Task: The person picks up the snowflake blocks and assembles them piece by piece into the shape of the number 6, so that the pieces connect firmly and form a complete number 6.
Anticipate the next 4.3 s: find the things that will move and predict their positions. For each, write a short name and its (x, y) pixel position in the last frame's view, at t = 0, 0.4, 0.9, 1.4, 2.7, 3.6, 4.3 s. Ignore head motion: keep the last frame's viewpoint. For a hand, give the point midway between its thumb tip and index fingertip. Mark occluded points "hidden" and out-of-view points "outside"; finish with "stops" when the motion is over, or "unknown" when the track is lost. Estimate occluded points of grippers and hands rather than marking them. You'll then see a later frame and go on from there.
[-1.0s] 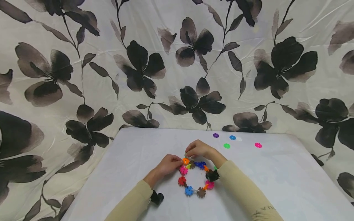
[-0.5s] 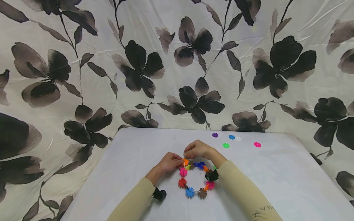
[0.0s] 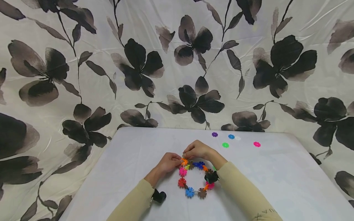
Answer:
light green snowflake block: (214, 168) (214, 168) (214, 168) (214, 168) (208, 159) (188, 150) (186, 152)
right hand: (179, 154) (180, 153) (195, 150) (210, 158) (203, 156) (184, 147) (183, 149)

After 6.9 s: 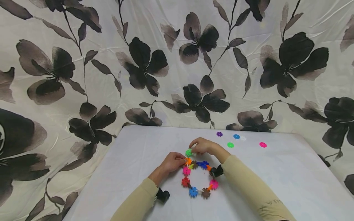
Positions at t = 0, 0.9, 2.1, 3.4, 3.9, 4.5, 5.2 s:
light green snowflake block: (231, 145) hidden (230, 145) (206, 147) (198, 150) (195, 150) (194, 151)
left hand: (181, 159) (181, 159) (181, 160) (180, 153) (181, 151) stops
right hand: (185, 150) (216, 146) (226, 144) (202, 146) (195, 148) (191, 149) (190, 149)

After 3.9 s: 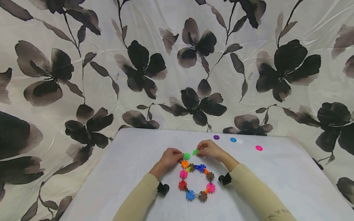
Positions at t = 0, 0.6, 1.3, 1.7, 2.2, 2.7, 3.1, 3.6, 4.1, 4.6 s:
light green snowflake block: (196, 152) (192, 153) (191, 154) stops
right hand: (192, 150) (189, 151) (188, 152) stops

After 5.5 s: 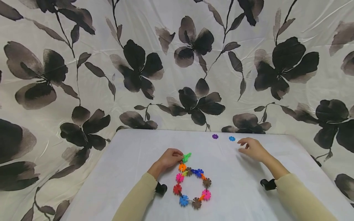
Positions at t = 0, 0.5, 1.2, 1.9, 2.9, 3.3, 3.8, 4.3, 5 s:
pink snowflake block: (258, 146) (258, 146) (257, 147) (245, 146) (216, 151) (207, 152) (197, 153) (193, 154) (191, 155)
right hand: (232, 146) (256, 145) (253, 147) (240, 144) (211, 148) (202, 149) (192, 151) (189, 151) (186, 151)

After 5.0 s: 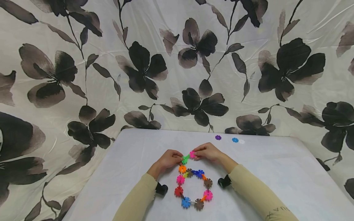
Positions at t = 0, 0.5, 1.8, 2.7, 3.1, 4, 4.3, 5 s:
white snowflake block: (242, 141) (242, 141) (242, 141) (242, 141) (242, 141) (244, 142) (243, 144) (234, 151)
right hand: (188, 152) (188, 152) (206, 148) (235, 146) (238, 142) (238, 143) (240, 144) (230, 151)

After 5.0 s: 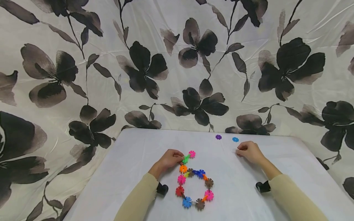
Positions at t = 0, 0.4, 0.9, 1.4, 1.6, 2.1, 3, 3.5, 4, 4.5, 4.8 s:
white snowflake block: (235, 150) (224, 150) (206, 154) (198, 155) stops
right hand: (230, 150) (219, 152) (203, 154) (195, 154) (193, 154) (192, 154) stops

